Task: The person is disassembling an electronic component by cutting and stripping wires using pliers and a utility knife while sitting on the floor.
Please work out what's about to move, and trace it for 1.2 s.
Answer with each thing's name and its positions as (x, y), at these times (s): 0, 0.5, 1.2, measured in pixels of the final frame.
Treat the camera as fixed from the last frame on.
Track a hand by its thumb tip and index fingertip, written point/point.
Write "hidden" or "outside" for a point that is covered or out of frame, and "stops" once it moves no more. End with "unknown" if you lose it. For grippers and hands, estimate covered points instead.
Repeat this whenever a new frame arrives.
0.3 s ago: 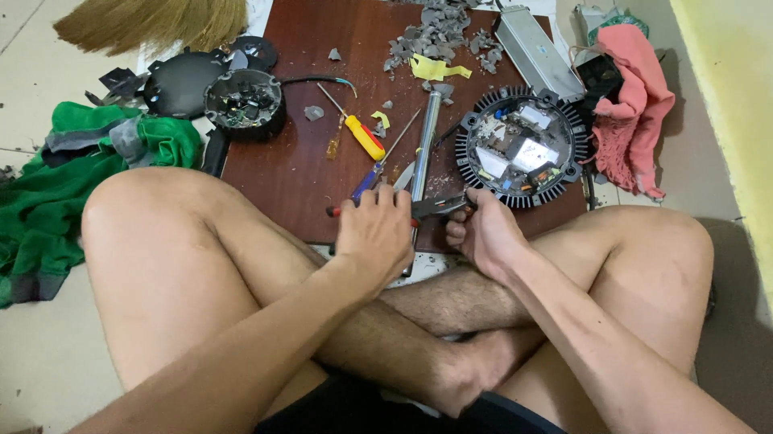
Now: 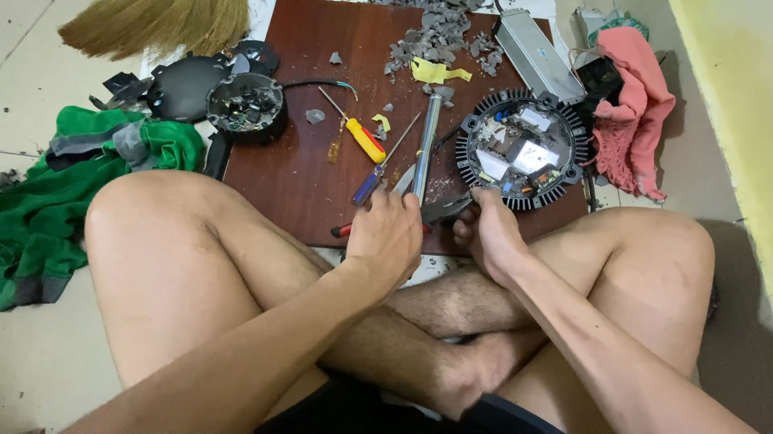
red and black handled pliers: (418, 218) (443, 240) (353, 169)
small electronic component with copper coil: (473, 203) (487, 193) (452, 201)
left hand: (407, 229)/(402, 216) (462, 254)/(457, 256) (344, 189)/(334, 184)
right hand: (475, 192)/(470, 200) (493, 186)/(494, 201) (460, 189)/(466, 185)

